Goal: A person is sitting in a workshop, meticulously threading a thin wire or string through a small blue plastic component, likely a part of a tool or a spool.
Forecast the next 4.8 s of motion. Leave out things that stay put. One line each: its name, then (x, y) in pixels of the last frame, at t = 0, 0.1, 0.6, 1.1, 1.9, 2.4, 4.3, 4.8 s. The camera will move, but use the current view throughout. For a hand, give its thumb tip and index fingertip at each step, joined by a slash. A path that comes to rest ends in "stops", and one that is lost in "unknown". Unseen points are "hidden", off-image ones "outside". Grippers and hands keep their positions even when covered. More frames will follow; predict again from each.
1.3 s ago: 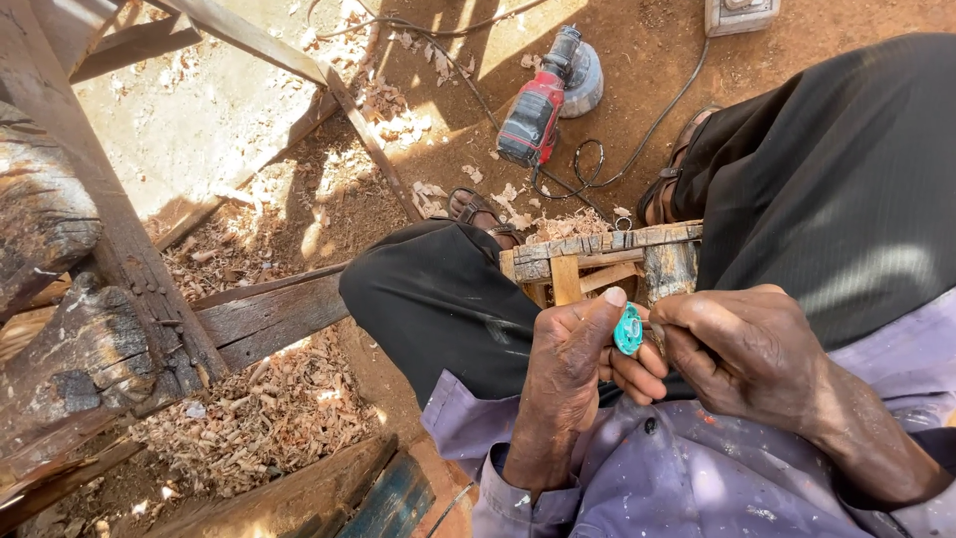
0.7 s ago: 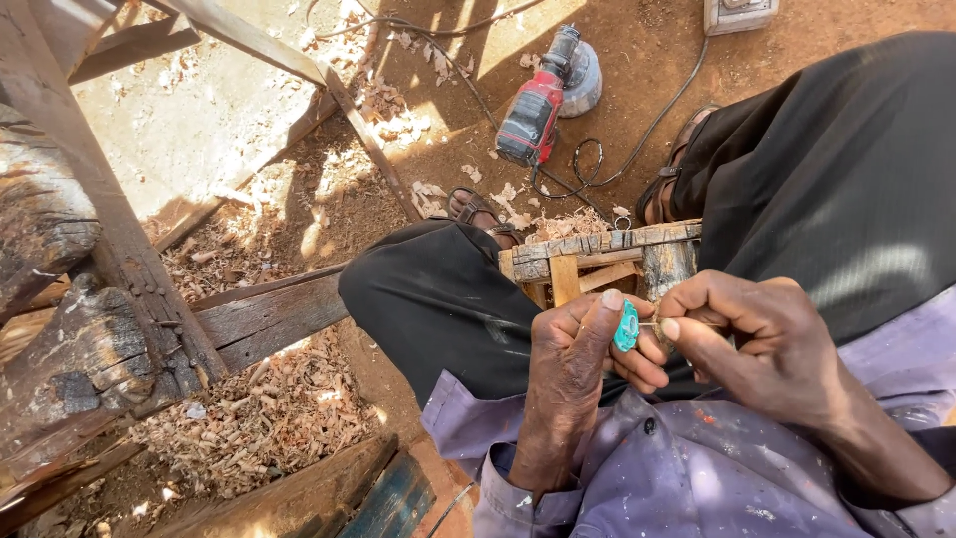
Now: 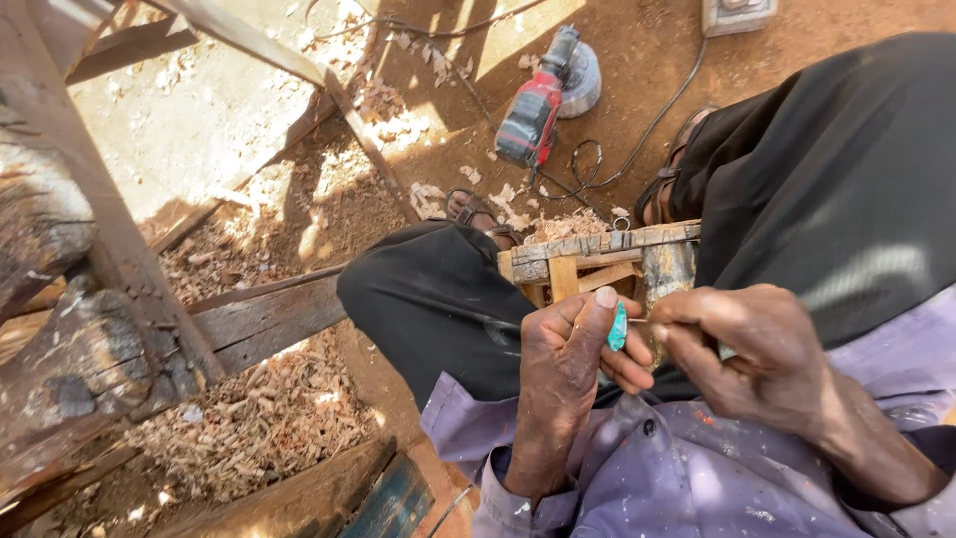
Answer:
small turquoise plastic nozzle part: (617, 326) (619, 325) (628, 338) (621, 326) (623, 323) (616, 306) hidden hidden
thin metal wire pin: (639, 320) (638, 317) (642, 335) (640, 328) hidden hidden (348, 287) outside
left hand: (611, 289)/(644, 311) (612, 289)/(645, 312) (627, 303)/(653, 326) (613, 295)/(653, 317) (594, 291)/(659, 313) (590, 300)/(634, 283) unknown
right hand: (665, 323)/(662, 318) (664, 322)/(653, 322) (658, 336)/(664, 356) (658, 330)/(660, 345) (644, 319)/(653, 345) (657, 324)/(665, 328) (376, 294)/(376, 244) (9, 197)/outside

